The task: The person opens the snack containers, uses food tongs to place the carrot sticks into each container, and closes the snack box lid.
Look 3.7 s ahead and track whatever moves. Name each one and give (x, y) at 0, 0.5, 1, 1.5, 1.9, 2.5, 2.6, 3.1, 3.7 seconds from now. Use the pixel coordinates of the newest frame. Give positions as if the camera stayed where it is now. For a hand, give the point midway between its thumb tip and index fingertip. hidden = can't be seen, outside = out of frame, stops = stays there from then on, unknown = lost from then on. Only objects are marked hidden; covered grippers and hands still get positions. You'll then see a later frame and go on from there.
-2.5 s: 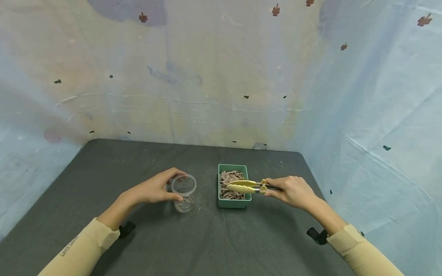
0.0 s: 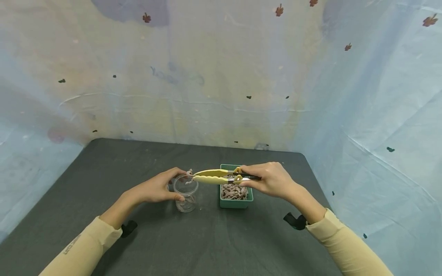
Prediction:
yellow food tongs: (226, 177) (218, 181) (218, 181) (221, 179) (240, 175) (259, 176) (259, 176) (258, 175) (252, 175)
bunch of brownish snack sticks: (190, 176) (185, 181) (185, 182) (186, 206) stops
right hand: (238, 179) (228, 184) (227, 183) (231, 180) (250, 178) (268, 178) (268, 177) (265, 175) (257, 174)

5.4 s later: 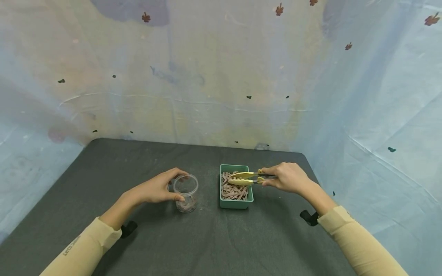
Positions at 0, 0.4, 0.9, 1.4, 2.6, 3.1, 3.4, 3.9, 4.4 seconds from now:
yellow food tongs: (253, 179) (255, 178) (258, 176) (256, 173) (245, 167) (230, 167) (222, 170) (212, 176) (210, 182)
bunch of brownish snack sticks: (229, 179) (229, 177) (232, 174) (229, 169) (214, 163) (197, 165) (188, 168) (179, 176) (179, 183)
right hand: (260, 179) (263, 180) (266, 178) (266, 176) (254, 170) (241, 171) (232, 173) (222, 178) (219, 183)

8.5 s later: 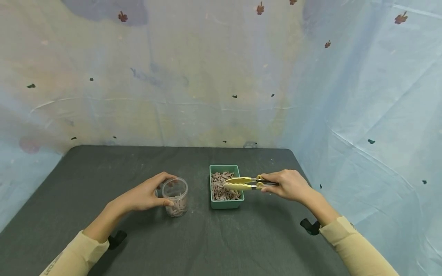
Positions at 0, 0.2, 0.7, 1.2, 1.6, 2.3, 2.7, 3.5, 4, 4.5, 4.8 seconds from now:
yellow food tongs: (251, 183) (252, 181) (251, 180) (247, 175) (238, 173) (217, 173) (208, 176) (205, 180) (207, 180) (225, 171) (237, 170)
bunch of brownish snack sticks: (222, 183) (222, 180) (220, 177) (215, 173) (204, 172) (180, 176) (171, 182) (169, 186) (175, 199) hidden hidden
right hand: (259, 185) (261, 182) (260, 181) (256, 178) (247, 175) (225, 174) (215, 177) (212, 180) (215, 180) (233, 174) (244, 173)

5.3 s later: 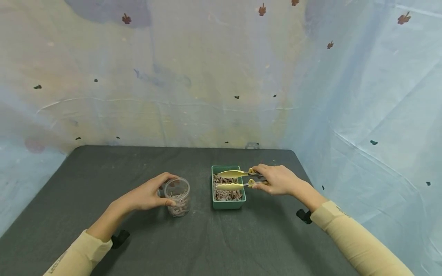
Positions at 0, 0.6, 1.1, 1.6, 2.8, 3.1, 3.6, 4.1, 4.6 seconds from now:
yellow food tongs: (244, 180) (241, 185) (239, 185) (240, 189) (241, 188) (243, 184) (246, 178) (242, 176) (225, 172)
bunch of brownish snack sticks: hidden hidden hidden (221, 190) (219, 189) (219, 185) (219, 178) (215, 176) (195, 172)
right hand: (249, 179) (245, 183) (243, 184) (244, 187) (247, 189) (249, 187) (253, 181) (249, 180) (233, 177)

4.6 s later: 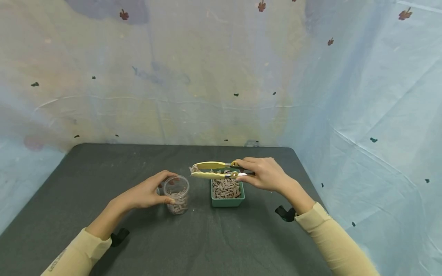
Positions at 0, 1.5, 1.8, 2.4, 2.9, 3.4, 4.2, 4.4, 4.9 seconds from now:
yellow food tongs: (224, 170) (206, 181) (208, 180) (226, 177) (240, 177) (242, 177) (239, 178) stops
bunch of brownish snack sticks: (194, 170) (176, 195) hidden hidden hidden hidden hidden hidden hidden
right hand: (232, 174) (214, 182) (216, 182) (234, 179) (247, 180) (248, 178) (243, 177) stops

